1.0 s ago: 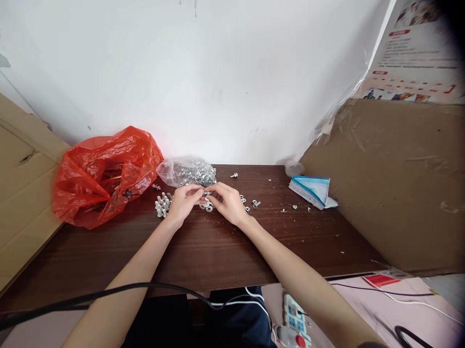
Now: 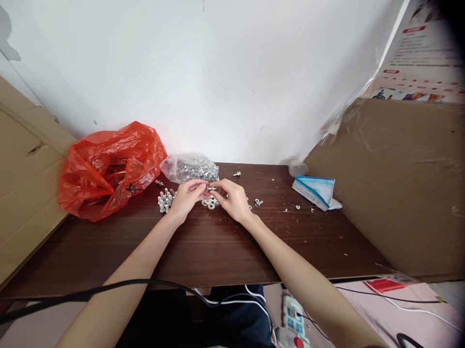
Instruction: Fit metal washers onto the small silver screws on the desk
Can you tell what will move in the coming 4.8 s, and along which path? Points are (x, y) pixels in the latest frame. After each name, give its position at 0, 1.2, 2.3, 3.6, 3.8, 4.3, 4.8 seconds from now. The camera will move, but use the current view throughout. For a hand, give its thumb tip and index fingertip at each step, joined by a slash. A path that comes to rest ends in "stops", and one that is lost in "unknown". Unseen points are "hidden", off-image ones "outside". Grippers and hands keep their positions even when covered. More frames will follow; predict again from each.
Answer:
right hand: (211, 191)/(208, 188) (212, 190)/(211, 187) (213, 190)/(210, 187) (214, 187)/(213, 190) (216, 186)/(216, 194) stops

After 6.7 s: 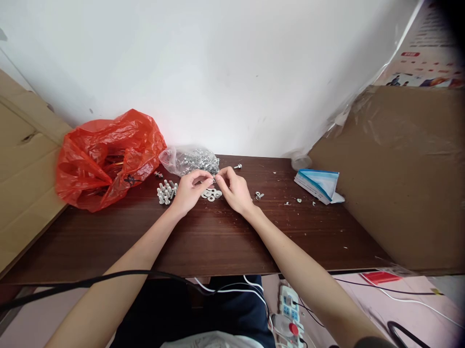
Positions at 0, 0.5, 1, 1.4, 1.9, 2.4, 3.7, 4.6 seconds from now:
right hand: (216, 176)/(218, 179) (210, 185)/(213, 187) (212, 183)/(221, 194) (210, 190)/(221, 199) (210, 189)/(218, 197) (213, 182)/(219, 193) (212, 177)/(214, 192) (212, 176)/(216, 192)

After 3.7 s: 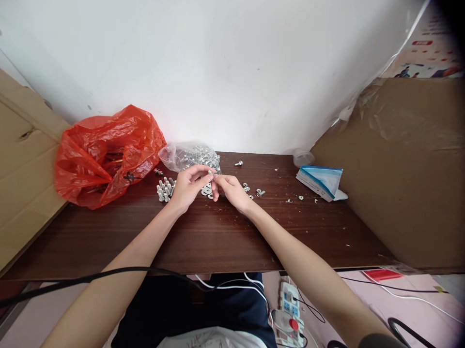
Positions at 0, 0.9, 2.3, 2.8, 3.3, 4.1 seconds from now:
left hand: (215, 176)/(214, 171) (214, 175)/(212, 172) (205, 166)/(208, 175) (216, 176)/(212, 173) stops

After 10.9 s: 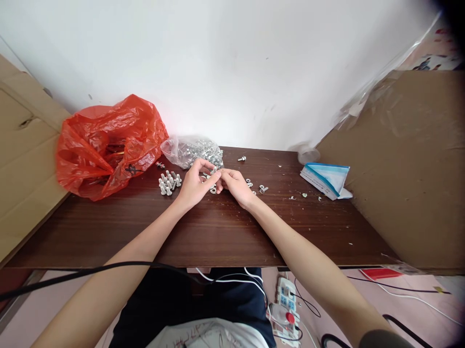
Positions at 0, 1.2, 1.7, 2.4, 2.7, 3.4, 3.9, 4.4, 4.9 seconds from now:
small silver screw with washer: (219, 170) (219, 170) (218, 170) (219, 170) (218, 170) (217, 171) (218, 171) (219, 172) (198, 205)
left hand: (219, 174)/(213, 170) (218, 174)/(213, 169) (217, 172)/(215, 169) (216, 172)/(212, 167) (216, 172)/(215, 171) (217, 172)/(216, 171) (218, 174)/(216, 172) (218, 174)/(213, 177) (209, 166)/(210, 166)

